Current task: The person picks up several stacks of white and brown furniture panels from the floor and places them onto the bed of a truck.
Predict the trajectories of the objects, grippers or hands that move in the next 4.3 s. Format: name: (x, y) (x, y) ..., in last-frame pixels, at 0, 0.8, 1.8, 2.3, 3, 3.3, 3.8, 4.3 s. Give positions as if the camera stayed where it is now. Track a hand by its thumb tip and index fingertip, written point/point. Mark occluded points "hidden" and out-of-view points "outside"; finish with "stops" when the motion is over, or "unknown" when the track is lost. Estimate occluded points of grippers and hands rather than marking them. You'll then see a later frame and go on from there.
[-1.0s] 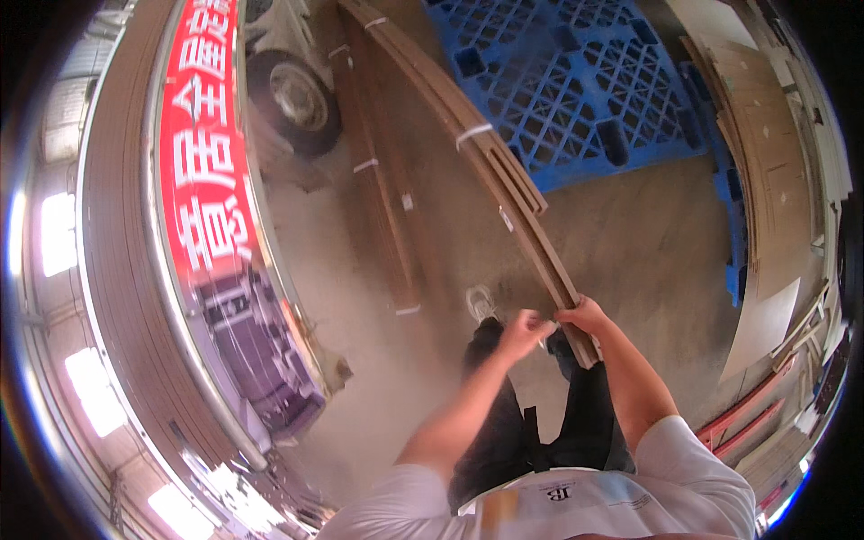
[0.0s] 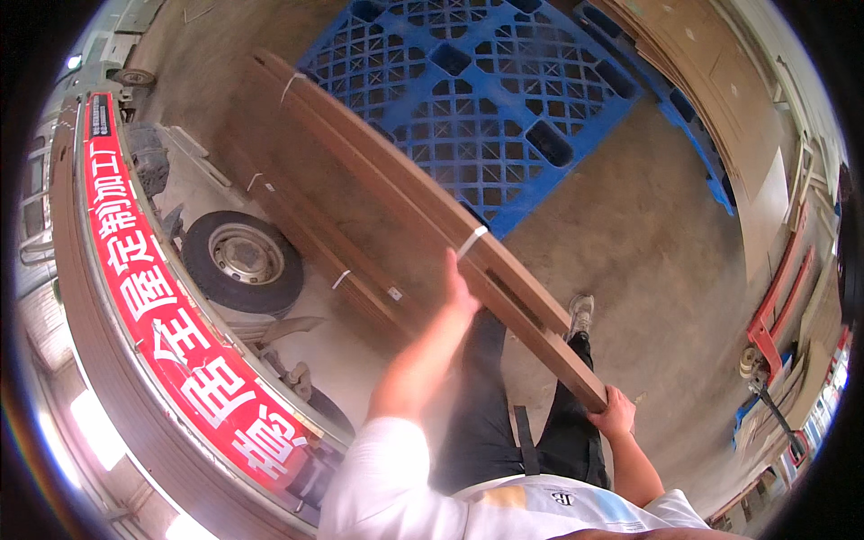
strapped bundle of uneven-length brown strips: (421, 197) (502, 105) (484, 107) stops
single brown plank with white label: (354, 254) (354, 254) (393, 281) (410, 251) (473, 183) (498, 155) (470, 137) (470, 137)
thick strapped bundle of long brown panels: (335, 274) (335, 274) (335, 274) (335, 274) (335, 274) (335, 274) (335, 274) (426, 355)
left hand: (448, 249)/(473, 244) (502, 351)/(503, 354) (482, 353)/(463, 357) (539, 361)/(533, 353) (572, 305)/(566, 298) (566, 338)/(564, 331) (514, 398)/(508, 399) (491, 398)/(464, 407)
right hand: (592, 413)/(607, 388) (623, 271)/(626, 263) (585, 331)/(585, 322) (538, 366)/(552, 347) (607, 362)/(620, 348) (599, 316)/(614, 290) (573, 358)/(572, 345) (550, 356)/(541, 346)

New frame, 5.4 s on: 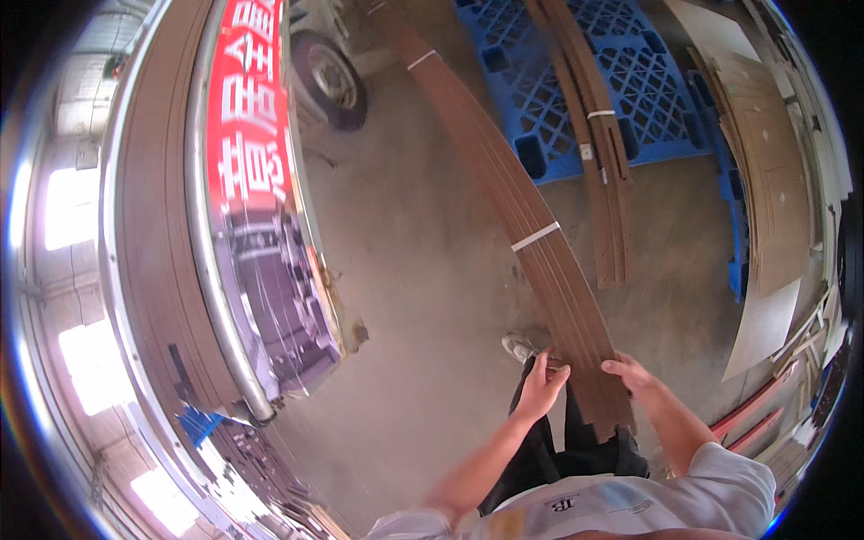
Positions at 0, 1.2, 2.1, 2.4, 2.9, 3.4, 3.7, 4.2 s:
thick strapped bundle of long brown panels: (483, 146) (474, 103) (556, 130) (551, 139) (544, 67) stops
left hand: (566, 366)/(553, 351) (491, 166)/(511, 171) (548, 160)/(552, 173) (553, 178)/(549, 189) (536, 267)/(535, 270) (447, 188)/(452, 192) (396, 182)/(402, 185) (394, 107)/(398, 113)
right hand: (604, 364)/(600, 355) (592, 439)/(638, 407) (576, 362)/(602, 346) (574, 330)/(599, 322) (591, 360)/(596, 360) (628, 309)/(630, 309) (617, 211)/(611, 210) (578, 165)/(580, 170)

